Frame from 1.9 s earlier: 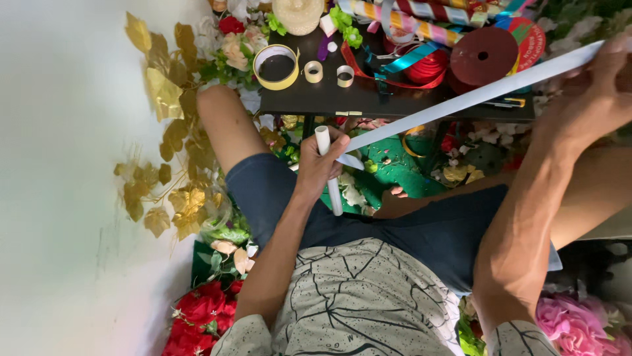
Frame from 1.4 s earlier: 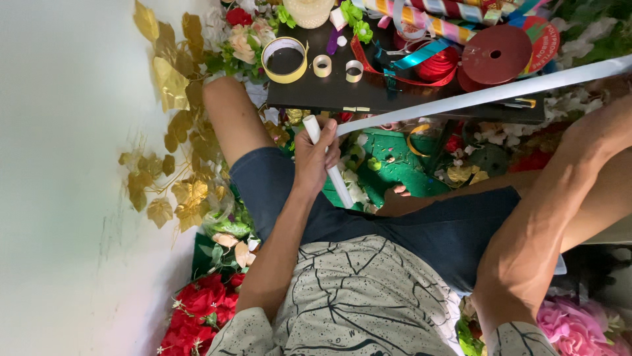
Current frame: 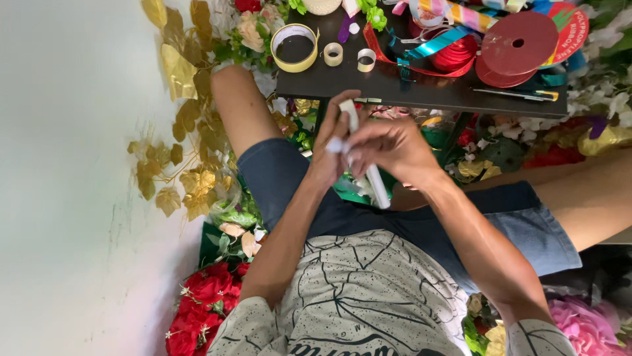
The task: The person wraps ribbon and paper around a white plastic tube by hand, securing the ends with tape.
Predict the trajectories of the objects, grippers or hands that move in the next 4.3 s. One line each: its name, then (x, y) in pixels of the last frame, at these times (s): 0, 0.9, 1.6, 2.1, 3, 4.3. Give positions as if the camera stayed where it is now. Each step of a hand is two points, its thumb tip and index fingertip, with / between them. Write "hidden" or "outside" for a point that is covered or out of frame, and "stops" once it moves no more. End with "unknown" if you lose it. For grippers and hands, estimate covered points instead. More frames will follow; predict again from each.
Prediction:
white plastic tube: (365, 155) (371, 167) (369, 176) stops
pale blue ribbon strip: (338, 147) (363, 153) (361, 155) (354, 153) stops
small piece of yellowish tape: (374, 100) (374, 100) (374, 100) (372, 101) (360, 125) (360, 127)
left hand: (345, 114)/(358, 93) (370, 128)/(380, 103) (375, 139)/(373, 113) (365, 137)/(373, 134) (371, 143)/(380, 132) (374, 148)/(381, 137)
right hand: (353, 158)/(344, 143) (381, 116)/(380, 101) (374, 125)/(372, 113) (382, 100)/(380, 103) (375, 135)/(369, 131) (375, 130)/(379, 136)

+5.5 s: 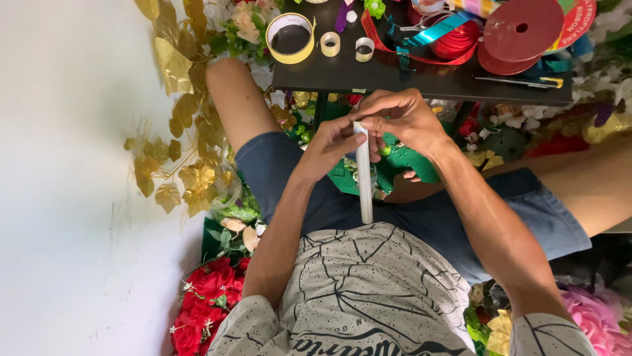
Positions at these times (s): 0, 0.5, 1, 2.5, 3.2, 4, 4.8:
white plastic tube: (363, 172) (354, 145) (357, 126) (351, 121) (357, 126) (362, 124) (362, 124)
pale blue ribbon strip: (357, 143) (333, 126) (335, 116) (335, 117) (339, 124) (345, 125) (345, 122)
small piece of yellowish tape: (357, 124) (324, 99) (317, 85) hidden hidden hidden hidden
left hand: (373, 141)/(381, 115) (336, 109)/(342, 98) (338, 105)/(337, 95) (335, 105)/(333, 115) (341, 109)/(340, 117) (349, 107)/(347, 116) (348, 105)/(347, 115)
right hand: (358, 127)/(357, 117) (349, 138)/(349, 123) (351, 128)/(352, 125) (350, 134)/(337, 84) (350, 131)/(340, 87) (356, 116)/(348, 100) (356, 113)/(350, 94)

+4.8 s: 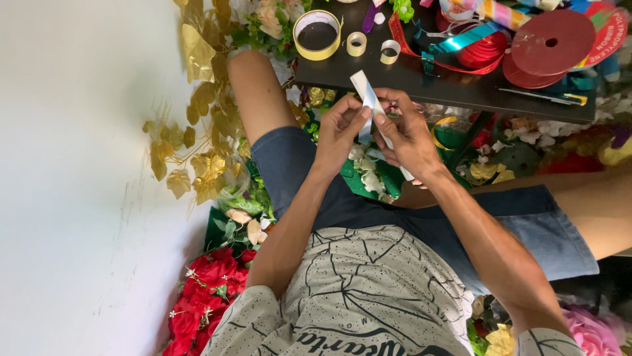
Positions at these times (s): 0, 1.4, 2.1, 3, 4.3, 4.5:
white plastic tube: (384, 126) (394, 120) (403, 127) (396, 121) (392, 126) (384, 124)
pale blue ribbon strip: (367, 123) (379, 124) (383, 126) (381, 134) (369, 122) (362, 119)
left hand: (372, 106)/(370, 116) (381, 118)/(378, 122) (384, 124)/(378, 127) (375, 126)/(370, 129) (368, 110)/(367, 117) (362, 108)/(362, 113)
right hand: (379, 115)/(375, 95) (386, 103)/(382, 105) (392, 98)/(385, 122) (377, 113)/(379, 115) (382, 127)/(379, 78) (366, 137)/(367, 80)

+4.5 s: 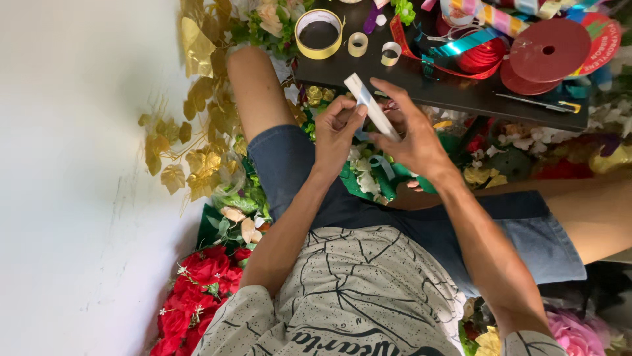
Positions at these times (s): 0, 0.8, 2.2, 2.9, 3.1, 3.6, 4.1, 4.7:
white plastic tube: (385, 125) (382, 126) (392, 117) (388, 95) (392, 89) (407, 97) stops
pale blue ribbon strip: (363, 119) (368, 112) (380, 116) (366, 113) (362, 108) (372, 109) (380, 110) (380, 128)
small piece of yellowish tape: hidden (353, 74) (362, 83) hidden hidden hidden hidden hidden
left hand: (363, 107)/(363, 113) (368, 105)/(368, 111) (366, 112)/(369, 112) (345, 97)/(345, 95) (345, 97)/(343, 93) (359, 101)/(359, 106) (372, 110)/(371, 98) (373, 116)/(377, 111)
right hand: (366, 137)/(369, 79) (375, 122)/(372, 85) (386, 111)/(379, 93) (384, 143)/(383, 133) (375, 117)/(377, 105) (379, 109)/(385, 117) (388, 106)/(395, 117) (385, 104)/(393, 117)

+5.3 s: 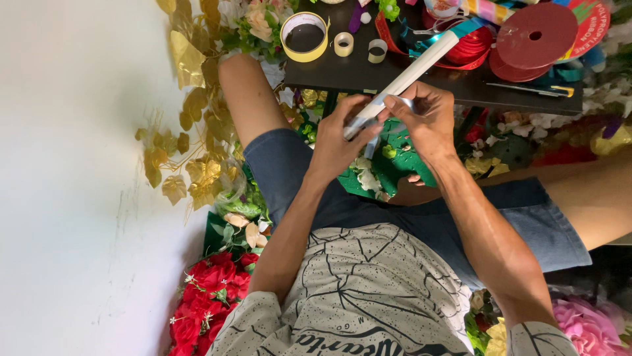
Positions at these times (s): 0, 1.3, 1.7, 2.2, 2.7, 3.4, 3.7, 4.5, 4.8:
white plastic tube: (401, 85) (395, 88) (397, 87) (394, 87) (393, 92) stops
pale blue ribbon strip: (379, 115) (390, 110) (394, 108) (399, 104) (397, 105) (399, 104) stops
left hand: (381, 125)/(366, 96) (367, 120)/(377, 113) (375, 120)/(371, 97) (365, 119)/(367, 96) (384, 128)/(375, 100) (371, 124)/(374, 97) (378, 126)/(377, 98) (376, 123)/(376, 98) (372, 123)/(376, 103)

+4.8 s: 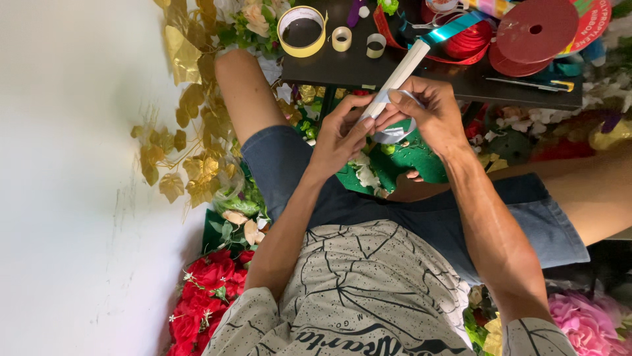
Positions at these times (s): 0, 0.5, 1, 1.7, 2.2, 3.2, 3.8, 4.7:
white plastic tube: (388, 91) (388, 94) (388, 95) (382, 106) (380, 108) (377, 113) (369, 125) (363, 129)
left hand: (370, 119)/(374, 99) (368, 119)/(375, 102) (367, 119)/(380, 108) (384, 124)/(380, 102) (377, 125)/(381, 112) (379, 128)/(382, 115) (373, 112)/(382, 123) (365, 109)/(380, 125)
right hand: (387, 93)/(385, 106) (389, 91)/(387, 106) (388, 94)/(395, 92) (383, 98)/(390, 97) (384, 100)/(390, 97) (384, 102)/(388, 98) (378, 107)/(383, 103) (395, 97)/(400, 99)

